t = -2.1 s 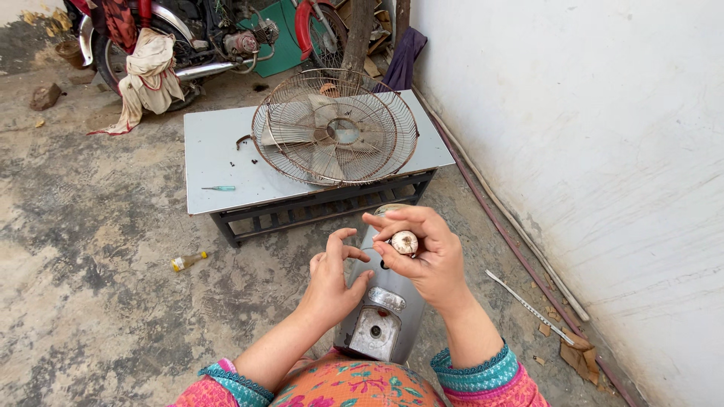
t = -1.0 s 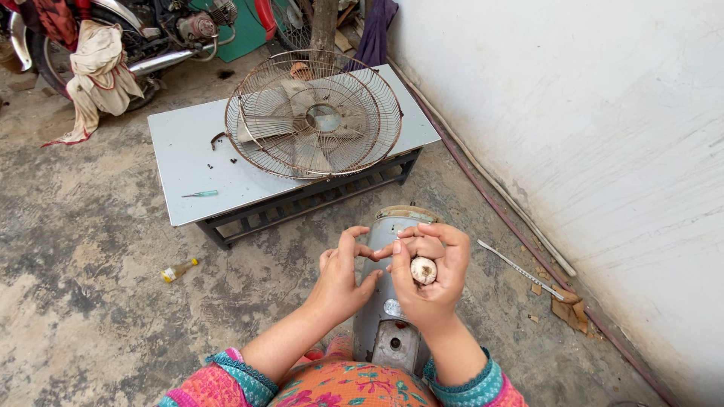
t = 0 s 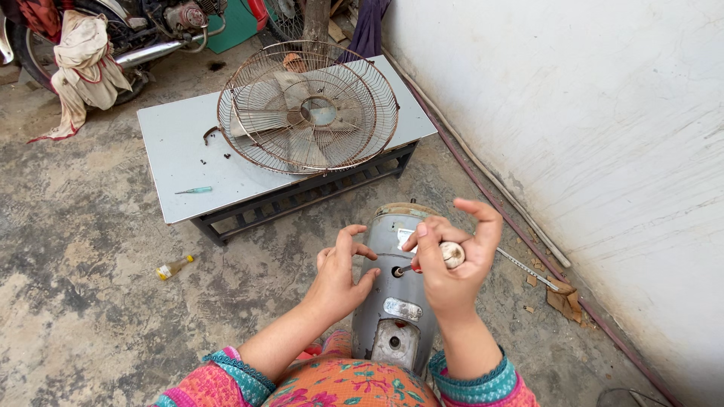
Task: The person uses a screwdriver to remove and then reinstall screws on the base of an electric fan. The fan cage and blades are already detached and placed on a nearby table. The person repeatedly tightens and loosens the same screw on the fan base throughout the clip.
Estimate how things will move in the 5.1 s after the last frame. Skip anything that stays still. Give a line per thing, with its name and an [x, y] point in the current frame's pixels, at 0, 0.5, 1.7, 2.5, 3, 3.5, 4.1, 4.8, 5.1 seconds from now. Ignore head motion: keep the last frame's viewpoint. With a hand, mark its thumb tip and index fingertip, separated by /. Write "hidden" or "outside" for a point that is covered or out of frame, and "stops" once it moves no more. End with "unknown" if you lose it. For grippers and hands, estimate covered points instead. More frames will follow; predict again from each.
stars-and-stripes handled screwdriver: [433, 261] [420, 249] [405, 266] [404, 270] [417, 260] [397, 266] [423, 262] [412, 262] [407, 262]
left hand: [373, 274]/[363, 230] [379, 276]/[368, 229] [392, 274]/[379, 225] [371, 263]/[350, 221] [393, 291]/[366, 222] [394, 283]/[364, 219] [396, 294]/[364, 219] [393, 285]/[368, 222] [399, 294]/[371, 221]
right hand: [419, 229]/[452, 200] [423, 240]/[414, 187] [409, 277]/[396, 241] [415, 267]/[357, 232] [418, 268]/[393, 191] [407, 275]/[355, 264] [417, 268]/[425, 189] [396, 269]/[378, 223] [408, 252]/[412, 201]

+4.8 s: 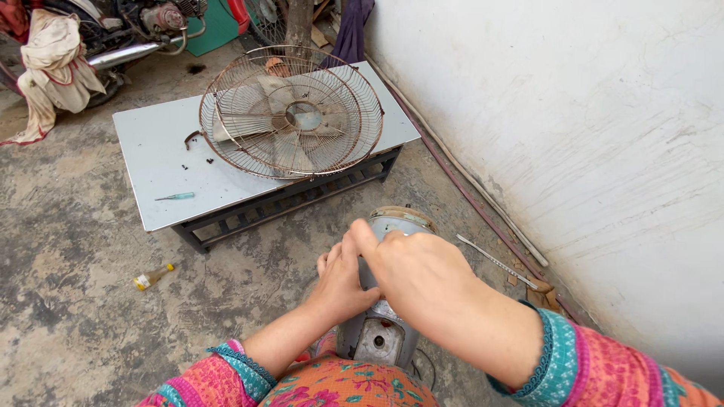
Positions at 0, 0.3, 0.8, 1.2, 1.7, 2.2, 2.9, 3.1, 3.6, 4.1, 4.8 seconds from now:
stars-and-stripes handled screwdriver: [403, 267] [399, 267] hidden hidden hidden [390, 275] [416, 263] [424, 261] [441, 253] [438, 262] [414, 273]
left hand: [384, 290]/[358, 228] [390, 299]/[361, 228] [389, 297]/[358, 228] [390, 299]/[360, 230] [381, 289]/[359, 227] [388, 301]/[356, 230] [377, 295]/[357, 230] [388, 299]/[356, 229] [376, 293]/[331, 224] [351, 265]/[320, 223] [377, 313]/[354, 236]
right hand: [389, 274]/[370, 230] [399, 258]/[402, 208] [409, 278]/[389, 260] [393, 263]/[380, 211] [402, 286]/[384, 279] [403, 267]/[399, 214] [398, 278]/[370, 264] [400, 267]/[387, 240] [490, 275]/[473, 251] [442, 294]/[466, 265] [446, 278]/[406, 242]

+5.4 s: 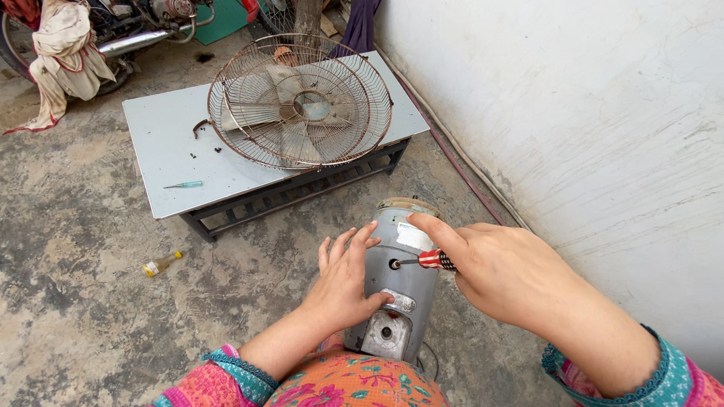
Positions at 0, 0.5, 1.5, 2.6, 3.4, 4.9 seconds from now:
stars-and-stripes handled screwdriver: [432, 259] [430, 259] [417, 264] [490, 255] [433, 248] [246, 143]
left hand: [388, 301]/[370, 222] [390, 301]/[370, 223] [391, 300]/[370, 222] [385, 293]/[357, 220] [318, 306]/[294, 283] [144, 200]/[107, 176]
right hand: [463, 265]/[416, 207] [464, 268]/[416, 204] [436, 277]/[390, 237] [500, 263]/[556, 225] [455, 257]/[482, 230] [242, 156]/[268, 124]

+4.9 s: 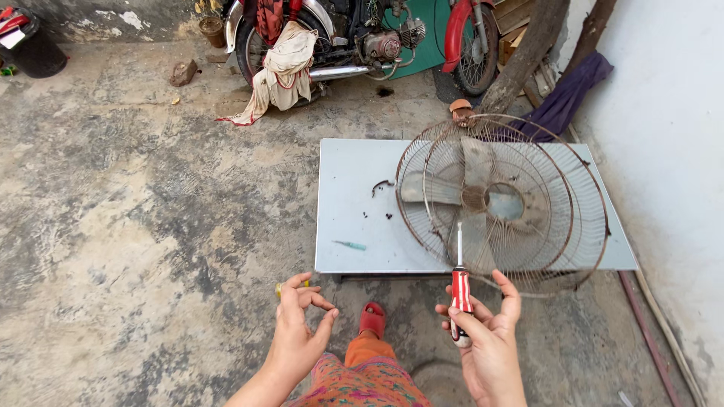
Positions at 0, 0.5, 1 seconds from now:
stars-and-stripes handled screwdriver: [460, 289] [450, 208] [410, 201]
left hand: [332, 312]/[309, 277] [361, 233]/[347, 206] [358, 213]/[342, 188]
right hand: [455, 311]/[492, 273] [444, 224]/[467, 197] [398, 204]/[415, 190]

